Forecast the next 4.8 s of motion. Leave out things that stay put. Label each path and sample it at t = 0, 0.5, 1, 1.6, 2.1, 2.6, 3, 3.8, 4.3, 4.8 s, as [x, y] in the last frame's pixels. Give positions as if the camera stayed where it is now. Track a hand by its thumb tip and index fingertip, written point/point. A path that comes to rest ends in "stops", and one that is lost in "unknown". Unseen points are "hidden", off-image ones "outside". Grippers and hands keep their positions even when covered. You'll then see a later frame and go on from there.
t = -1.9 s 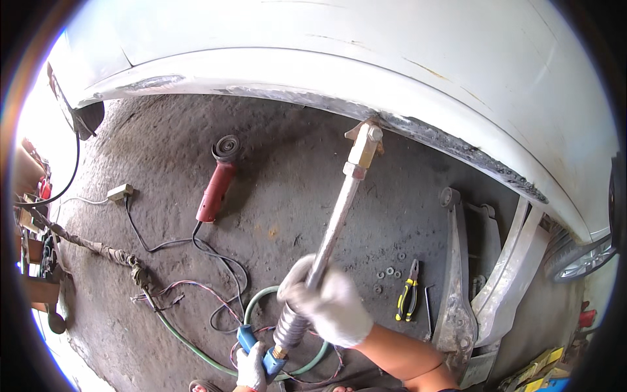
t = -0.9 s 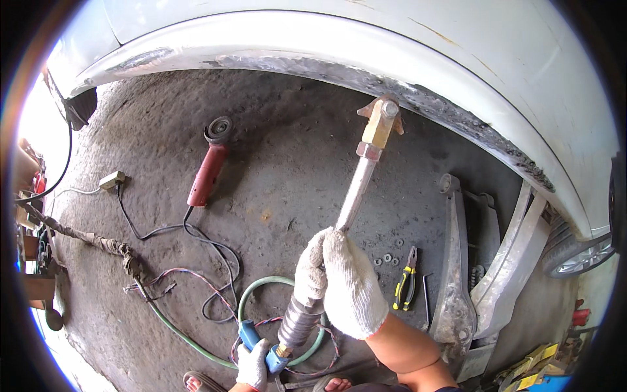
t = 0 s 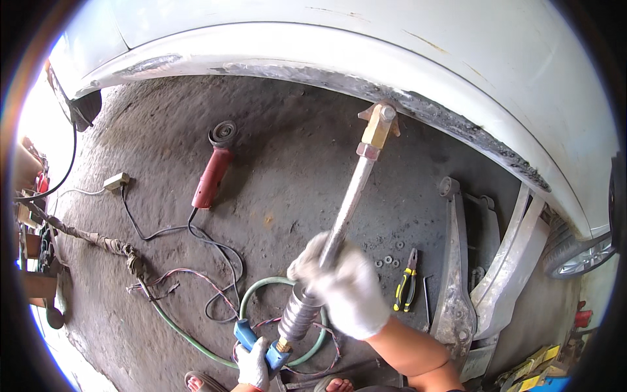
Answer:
slide hammer dent puller with blue handle: [335, 241] [344, 248] [327, 229] [330, 225] [336, 232] [319, 269] [333, 235] [330, 231] [318, 252] [325, 228]
left hand: [261, 339]/[254, 337] [248, 340]/[243, 343] [252, 336]/[247, 338] [252, 332]/[246, 335] [254, 329]/[249, 331] [257, 350]/[248, 338] [256, 339]/[250, 340] [254, 335]/[251, 337] [255, 342]/[252, 339] [249, 335]/[244, 337]
right hand: [307, 254]/[310, 259] [358, 223]/[325, 269] [308, 227]/[294, 241] [314, 220]/[297, 237] [269, 267]/[275, 268] [264, 317]/[267, 315] [265, 291]/[268, 289] [263, 277]/[269, 278] [258, 308]/[264, 309] [256, 288]/[261, 285]

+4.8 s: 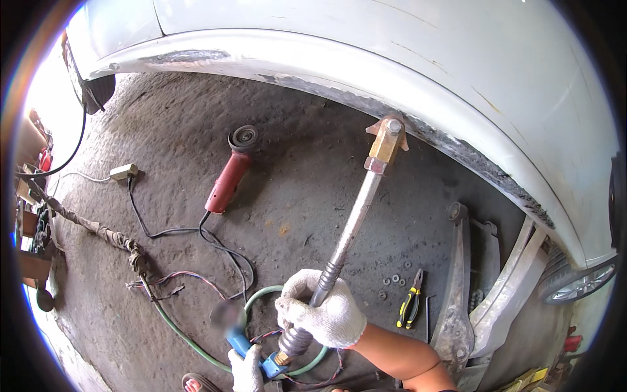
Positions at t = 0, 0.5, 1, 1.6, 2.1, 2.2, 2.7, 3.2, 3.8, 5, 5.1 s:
slide hammer dent puller with blue handle: [342, 247] [335, 247] [329, 248] [350, 260] [347, 255] [348, 253] [343, 273] [347, 259] stops
right hand: [280, 306]/[285, 303] [278, 299]/[283, 300] [311, 224]/[309, 224] [299, 302]/[302, 302] [296, 300]/[300, 300] [294, 297]/[299, 296] [286, 310]/[291, 314] [294, 304]/[298, 301] [297, 300]/[301, 299] [304, 301]/[307, 300] [307, 298]/[310, 295]

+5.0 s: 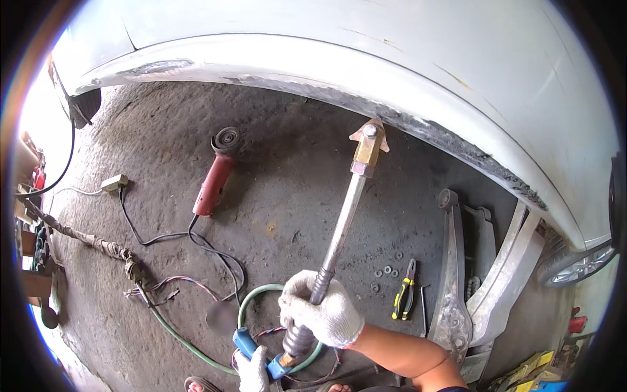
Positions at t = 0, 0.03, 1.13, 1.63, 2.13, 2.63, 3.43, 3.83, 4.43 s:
slide hammer dent puller with blue handle: [332, 255] [333, 253] [345, 254] [345, 252] [344, 252] [335, 268] [333, 245] stops
left hand: [260, 347]/[252, 347] [259, 347]/[252, 347] [273, 349]/[265, 349] [276, 349]/[269, 348] [273, 347]/[266, 344] [269, 352]/[267, 352] [261, 348]/[254, 348] stops
right hand: [287, 298]/[289, 297] [289, 295]/[292, 292] [337, 256]/[324, 269] [341, 244]/[330, 266] [298, 276]/[307, 275] [288, 320]/[292, 318] [278, 297]/[282, 295] [276, 295]/[281, 294] [276, 292]/[282, 295]

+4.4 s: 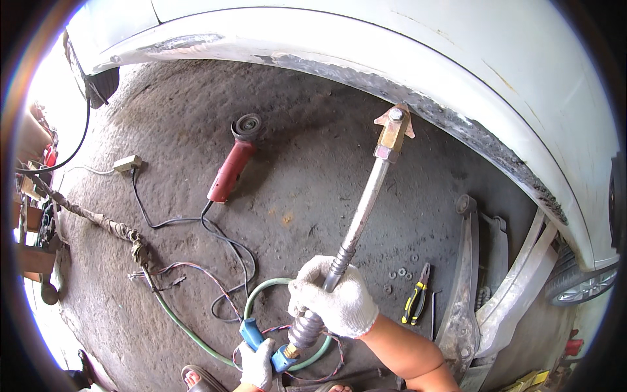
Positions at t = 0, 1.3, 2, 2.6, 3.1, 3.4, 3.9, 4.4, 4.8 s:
slide hammer dent puller with blue handle: [350, 242] [346, 243] [341, 240] [330, 242] [334, 264] [310, 292] [160, 366] outside outside
yellow and black pliers: [419, 291] [419, 291] [419, 291] [419, 291] [419, 291] [419, 291] [433, 292] [420, 294] outside
left hand: [269, 340]/[261, 341] [263, 338]/[255, 341] [264, 338]/[256, 340] [257, 336]/[254, 339] [261, 343]/[251, 342] [248, 338]/[224, 305] [129, 317]/[133, 353] outside unknown
right hand: [293, 286]/[299, 290] [286, 281]/[298, 284] [285, 281]/[297, 285] [307, 208]/[318, 214] [280, 308]/[288, 306] [260, 339]/[266, 327] [387, 306]/[403, 297] [418, 299]/[417, 305] unknown

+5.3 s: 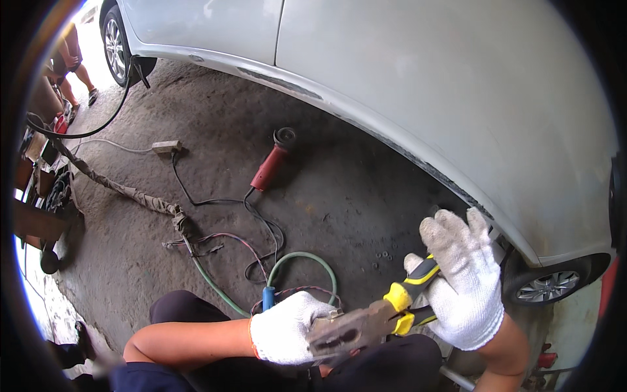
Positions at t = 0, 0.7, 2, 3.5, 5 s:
slide hammer dent puller with blue handle: [306, 331] [306, 332] [312, 348] [293, 341] [303, 308]
yellow and black pliers: [390, 314] [397, 314] [402, 341] [380, 312] [389, 263]
left hand: [340, 352]/[340, 339] [339, 351]/[340, 340] [343, 370]/[344, 354] [339, 351]/[346, 339] [340, 315]/[338, 314]
right hand: [427, 281]/[423, 261] [437, 279]/[429, 251] [431, 313]/[432, 299] [425, 319]/[431, 294] [394, 284]/[397, 273]

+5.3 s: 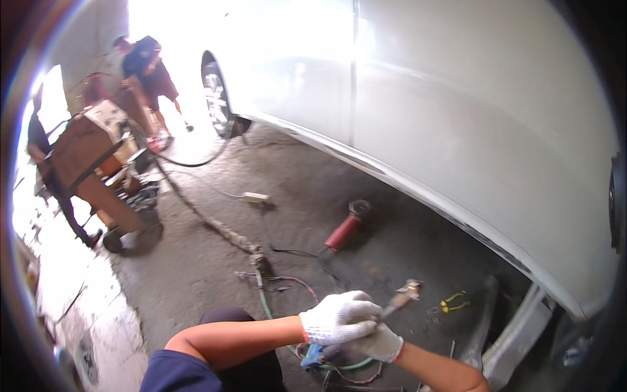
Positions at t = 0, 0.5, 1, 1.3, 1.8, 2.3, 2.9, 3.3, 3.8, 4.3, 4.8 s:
slide hammer dent puller with blue handle: [364, 324] [363, 314] [413, 308] [368, 254] [381, 300] [398, 282] [406, 280] [404, 284] [398, 293] [403, 283] [404, 277]
left hand: [371, 328]/[379, 316] [341, 325]/[327, 324] [350, 298]/[347, 303] [322, 236]/[316, 245] [315, 326]/[316, 325] [324, 321]/[312, 315] [335, 324]/[323, 325] [340, 319]/[330, 320] [333, 326]/[325, 324] stops
right hand: [355, 338]/[346, 327] [352, 313]/[364, 328] [391, 281]/[397, 304] [405, 212]/[395, 254] [387, 275]/[374, 293] [412, 260]/[398, 271] [412, 256]/[404, 261] [386, 270]/[388, 273] [368, 291]/[372, 292] [381, 276]/[382, 282] [397, 254]/[397, 259]

